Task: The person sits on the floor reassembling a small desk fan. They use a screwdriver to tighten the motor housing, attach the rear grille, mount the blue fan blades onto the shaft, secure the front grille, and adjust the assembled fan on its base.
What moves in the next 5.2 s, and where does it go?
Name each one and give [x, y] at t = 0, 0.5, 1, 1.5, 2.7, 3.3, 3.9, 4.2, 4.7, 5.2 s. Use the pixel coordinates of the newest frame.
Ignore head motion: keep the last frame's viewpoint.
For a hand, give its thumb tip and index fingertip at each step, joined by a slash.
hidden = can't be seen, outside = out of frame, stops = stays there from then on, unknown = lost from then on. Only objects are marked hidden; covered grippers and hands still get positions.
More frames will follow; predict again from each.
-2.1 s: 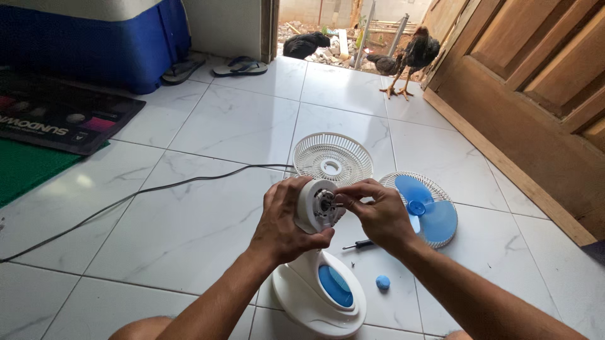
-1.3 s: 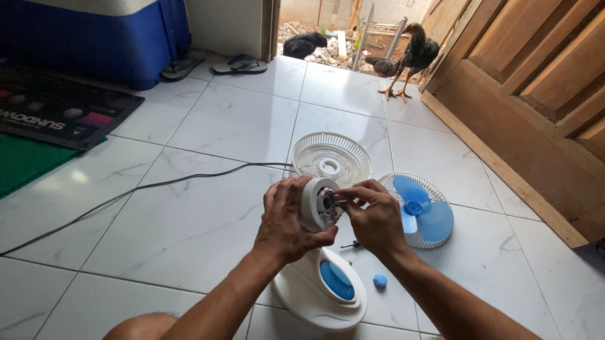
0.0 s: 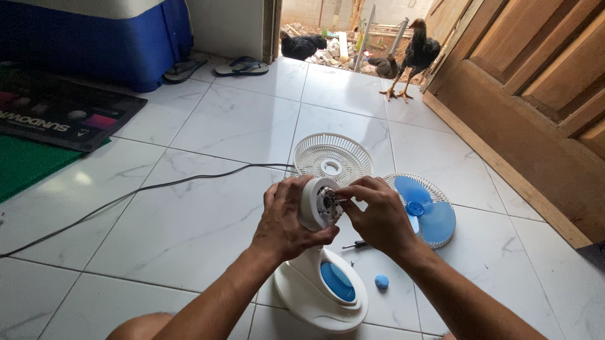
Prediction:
white desk fan body with motor and base: [311, 259] [309, 259] [310, 258] [311, 258] [312, 258] [310, 246] [312, 229] [321, 208] [319, 200] [314, 236]
white round rear fan grille: [333, 163] [333, 163] [333, 163] [333, 163] [333, 163] [333, 163] [386, 140] [459, 118] [430, 75] [387, 87]
left hand: [333, 236]/[313, 177] [334, 241]/[315, 179] [333, 238]/[312, 178] [333, 237]/[311, 177] [327, 255]/[311, 177] [314, 239]/[307, 172] [314, 231]/[315, 166] [325, 227]/[320, 171] [314, 216]/[316, 156] [314, 242]/[318, 176]
right hand: [339, 204]/[337, 195] [333, 204]/[340, 200] [336, 203]/[340, 197] [339, 203]/[338, 193] [337, 207]/[343, 200] [362, 186]/[365, 195] [426, 135]/[423, 143] [509, 86]/[507, 95] [459, 79]/[456, 71] [420, 108]/[417, 117]

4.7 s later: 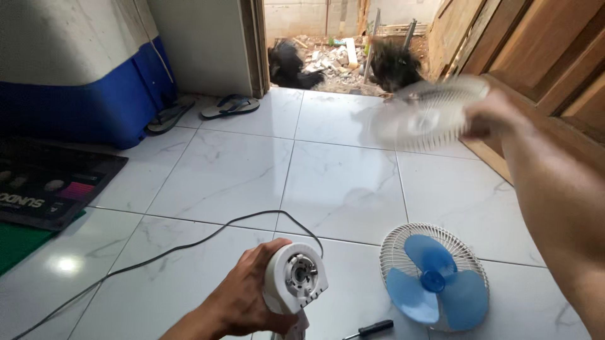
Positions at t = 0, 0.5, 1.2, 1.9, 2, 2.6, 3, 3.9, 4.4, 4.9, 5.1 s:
white desk fan body with motor and base: [295, 304] outside outside outside outside outside outside outside outside stops
white round rear fan grille: [426, 116] [377, 136] [332, 239] [319, 248] stops
black-handled screwdriver: [370, 330] [370, 330] [370, 330] [370, 330] [370, 330] [371, 301] [343, 339] outside [339, 335] [341, 333] [339, 337]
left hand: [290, 327]/[291, 243] outside/[292, 275] outside/[286, 277] outside/[286, 271] outside/[285, 272] outside/[284, 281] outside/[286, 282] outside/[287, 282] outside/[287, 286] stops
right hand: [464, 113]/[460, 102] [421, 151]/[419, 159] [366, 261]/[361, 267] [353, 285]/[346, 277] [362, 316]/[354, 298] [376, 311]/[369, 284] outside/[339, 324] outside/[330, 330] [348, 326]/[359, 310] [351, 324]/[367, 333] outside/[362, 321]

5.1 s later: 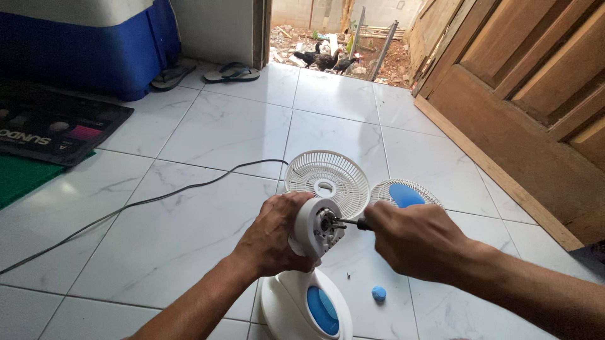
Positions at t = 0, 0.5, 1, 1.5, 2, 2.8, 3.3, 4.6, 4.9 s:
right hand: [380, 236]/[374, 220] [361, 214]/[373, 241] [364, 216]/[373, 242] [362, 223]/[377, 248] [369, 231]/[378, 224] [367, 213]/[374, 231] [359, 209]/[372, 233] [368, 225]/[371, 219] [370, 230]/[376, 228]

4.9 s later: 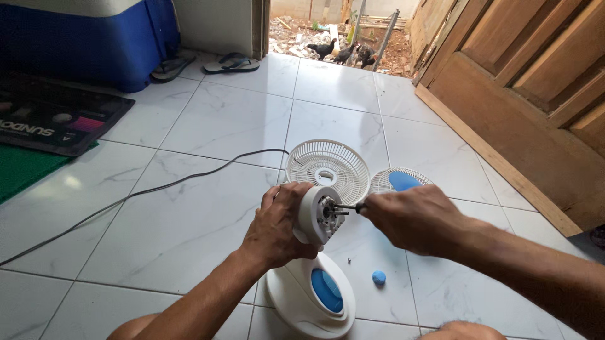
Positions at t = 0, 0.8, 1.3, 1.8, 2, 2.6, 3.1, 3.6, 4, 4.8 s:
black-handled screwdriver: [360, 208] [360, 207] [358, 214] [357, 211] [360, 215] [359, 209] [359, 211] [355, 223] [351, 226] [344, 225]
left hand: [317, 253]/[313, 184] [314, 254]/[313, 184] [314, 256]/[314, 185] [315, 255]/[312, 184] [314, 256]/[313, 187] [316, 255]/[314, 187] [316, 253]/[314, 185] [329, 241]/[311, 181] stops
right hand: [370, 215]/[376, 213] [364, 199]/[372, 212] [360, 204]/[366, 225] [364, 220]/[373, 218] [359, 201]/[366, 224] [358, 197]/[369, 220] [366, 197]/[366, 224] [368, 243]/[361, 223] [362, 246]/[355, 227] [366, 239]/[352, 220]

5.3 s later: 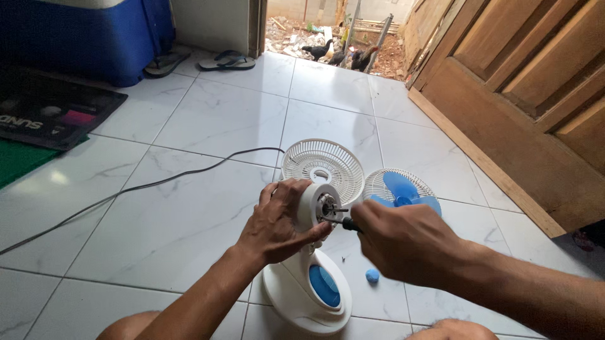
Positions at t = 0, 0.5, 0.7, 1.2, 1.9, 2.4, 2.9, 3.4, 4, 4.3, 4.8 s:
right hand: [363, 241]/[365, 222] [359, 242]/[367, 225] [353, 239]/[370, 235] [362, 246]/[369, 241] [357, 230]/[372, 246] [353, 234]/[368, 243] [363, 235]/[373, 228] [358, 237]/[367, 231] [365, 241]/[364, 226] [355, 213]/[364, 228] [352, 217]/[360, 247]

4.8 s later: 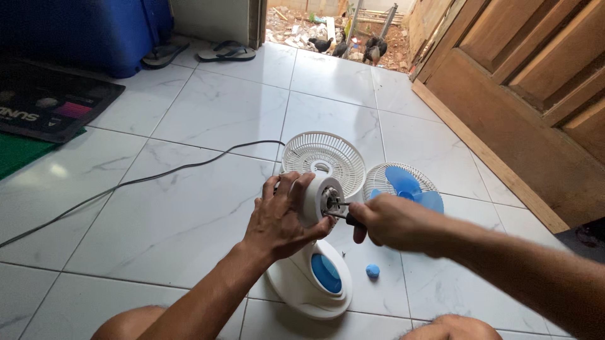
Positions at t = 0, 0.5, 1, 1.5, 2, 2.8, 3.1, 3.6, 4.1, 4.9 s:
black-handled screwdriver: [352, 219] [350, 220] [346, 224] [347, 222] [348, 223] [348, 227] [357, 233] [358, 213] [357, 214] [354, 210]
left hand: [329, 228]/[310, 175] [329, 229]/[310, 176] [329, 231]/[311, 179] [328, 232]/[311, 178] [331, 230]/[312, 176] [330, 233]/[312, 177] [326, 231]/[310, 174] [328, 239]/[310, 180] stops
right hand: [351, 209]/[360, 238] [354, 222]/[370, 233] [355, 237]/[367, 232] [361, 237]/[363, 227] [362, 238]/[362, 222] [350, 223]/[363, 235] [357, 221]/[361, 239] [361, 224]/[362, 213] [365, 230]/[363, 215] [358, 216]/[367, 215]

